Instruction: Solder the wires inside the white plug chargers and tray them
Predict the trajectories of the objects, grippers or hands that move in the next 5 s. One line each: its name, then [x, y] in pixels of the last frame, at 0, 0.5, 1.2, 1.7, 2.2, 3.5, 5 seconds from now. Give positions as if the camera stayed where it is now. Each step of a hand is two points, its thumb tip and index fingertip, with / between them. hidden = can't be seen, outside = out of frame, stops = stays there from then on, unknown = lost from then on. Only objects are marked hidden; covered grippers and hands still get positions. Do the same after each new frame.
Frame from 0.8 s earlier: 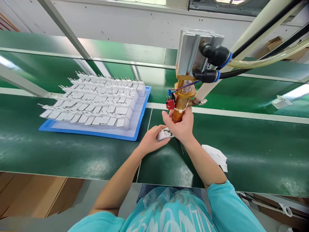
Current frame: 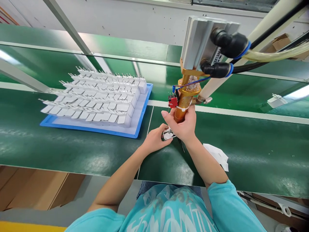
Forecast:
orange pneumatic glue dispenser: [187, 92] [186, 95] [191, 99] [192, 94] [198, 86] [202, 85] [206, 84]
white plug charger: [168, 134] [171, 139] [172, 138] [168, 129] [148, 119] [163, 127] [152, 122]
left hand: [172, 139]/[169, 131] [177, 142]/[176, 128] [179, 141]/[175, 132] [172, 134]/[167, 129] [140, 109]/[154, 114] [165, 128]/[167, 120] [175, 112]/[172, 102]
right hand: [161, 112]/[175, 111] [156, 118]/[169, 112] [162, 120]/[167, 112] [169, 115]/[176, 106] [176, 103]/[182, 99] [184, 101]/[185, 100] [193, 99]/[192, 100]

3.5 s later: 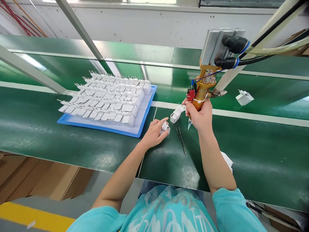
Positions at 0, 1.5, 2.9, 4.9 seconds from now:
orange pneumatic glue dispenser: [204, 86] [209, 86] [187, 97] [194, 93]
white plug charger: [165, 128] [154, 122] stops
white plug charger: [176, 115] [176, 116] [171, 135] [173, 133]
left hand: [167, 129]/[169, 121] [177, 113]/[175, 103] [177, 139]/[175, 133] [176, 136]/[172, 131]
right hand: [185, 102]/[187, 101] [194, 100]/[194, 101] [171, 114]/[177, 111] [173, 114]/[177, 114]

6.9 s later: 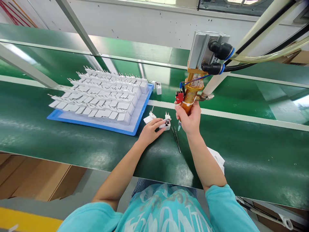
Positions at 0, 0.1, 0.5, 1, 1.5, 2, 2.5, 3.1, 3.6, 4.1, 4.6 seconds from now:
orange pneumatic glue dispenser: [193, 88] [193, 88] [194, 89] [199, 87] [200, 87] [196, 89] [192, 88] [191, 89] [192, 87] [195, 87] [216, 93]
white plug charger: [149, 119] [149, 119] [149, 119] [149, 119] [149, 119] [149, 119] [149, 119] [151, 119] [142, 117] [146, 117] [148, 111]
white plug charger: [165, 125] [165, 125] [164, 125] [164, 132] [162, 130] [162, 129] [161, 129] [159, 123] [151, 120] [155, 120] [156, 114]
left hand: [165, 128]/[166, 122] [164, 128]/[165, 123] [168, 130]/[165, 120] [169, 132]/[164, 129] [168, 132]/[165, 126] [162, 131]/[166, 117] [167, 133]/[165, 127] [164, 127]/[160, 117] [145, 112]/[144, 106] [146, 110]/[151, 109] [146, 105]/[153, 105]
right hand: [175, 105]/[180, 103] [175, 105]/[180, 103] [177, 106]/[182, 103] [178, 100]/[186, 101] [179, 100]/[186, 100] [177, 101]/[184, 102] [178, 101]/[182, 103] [177, 101]/[183, 103] [178, 101]/[184, 102] [182, 99]/[187, 101] [202, 105]/[211, 96]

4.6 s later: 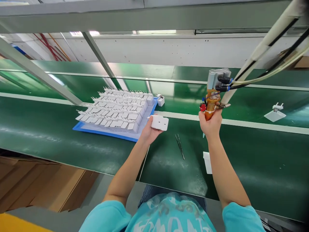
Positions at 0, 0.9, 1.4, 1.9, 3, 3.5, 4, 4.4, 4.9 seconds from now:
orange pneumatic glue dispenser: [212, 102] [216, 129] stops
white plug charger: [154, 121] [158, 127] [143, 119] [149, 121] [147, 100] hidden hidden hidden hidden
white plug charger: [161, 123] [165, 129] [150, 121] [156, 121] [160, 119] [159, 119] [143, 105] [150, 106] hidden
left hand: [152, 116]/[158, 115] [156, 120]/[161, 118] [148, 117]/[140, 110] [152, 128]/[146, 111] [154, 104]/[150, 97] [160, 120]/[157, 112] [146, 111]/[142, 103] [155, 110]/[155, 104] [140, 134]/[146, 133]
right hand: [200, 113]/[208, 105] [163, 149]/[158, 143] [160, 139]/[162, 123] [152, 126]/[156, 117] [156, 123]/[161, 117] [155, 126]/[160, 117] [155, 127]/[158, 116] [157, 127]/[158, 117] [163, 143]/[152, 134]

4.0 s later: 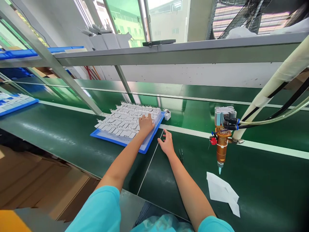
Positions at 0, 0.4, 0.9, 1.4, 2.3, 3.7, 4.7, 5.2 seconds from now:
orange pneumatic glue dispenser: [223, 139] [223, 139] [223, 139] [223, 139] [223, 139] [212, 146] [179, 121] [171, 129]
white plug charger: [151, 118] [157, 119] hidden hidden hidden hidden hidden hidden
white plug charger: [168, 115] [168, 115] [168, 115] [168, 115] [166, 115] [175, 135] stops
white plug charger: [240, 129] [240, 129] [240, 129] [240, 129] [240, 129] [180, 117] [163, 155] [164, 158]
white paper tissue: [223, 191] [223, 191] [223, 191] [183, 178] [224, 192] [224, 195] stops
left hand: [153, 123]/[150, 116] [161, 123]/[161, 118] [145, 145]/[150, 144] [140, 144]/[145, 142] [170, 123]/[167, 114] [188, 122]/[183, 116] [171, 166]/[173, 155] [171, 168]/[171, 161]
right hand: [159, 139]/[163, 129] [161, 139]/[163, 130] [164, 156]/[154, 146] [190, 186]/[180, 176] [228, 205]/[220, 198] [212, 164]/[216, 154] [173, 132]/[179, 129] [159, 140]/[172, 143]

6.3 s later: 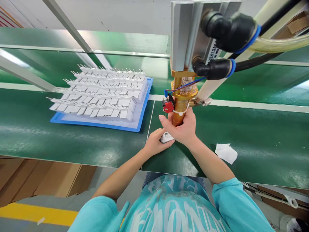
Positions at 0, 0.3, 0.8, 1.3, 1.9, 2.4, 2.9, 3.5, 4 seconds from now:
orange pneumatic glue dispenser: [182, 98] [180, 99] [180, 99] [184, 94] [197, 83] [200, 83] [198, 82] [191, 83] [190, 85]
white plug charger: [167, 137] [169, 141] [169, 142] [167, 133] [165, 136] [167, 134] [167, 128] [169, 128] [168, 131]
left hand: [173, 140]/[171, 133] [175, 143]/[175, 133] [177, 144]/[175, 133] [172, 137]/[169, 131] [168, 135]/[165, 133] [170, 138]/[168, 131] [172, 132]/[171, 125] [168, 131]/[172, 120] [172, 132]/[170, 127]
right hand: [159, 116]/[172, 116] [154, 118]/[171, 119] [157, 121]/[165, 123] [160, 118]/[167, 117] [175, 101]/[181, 101] [178, 98]/[183, 98] [179, 97]/[184, 98] [178, 99]/[181, 99] [178, 99]/[183, 103]

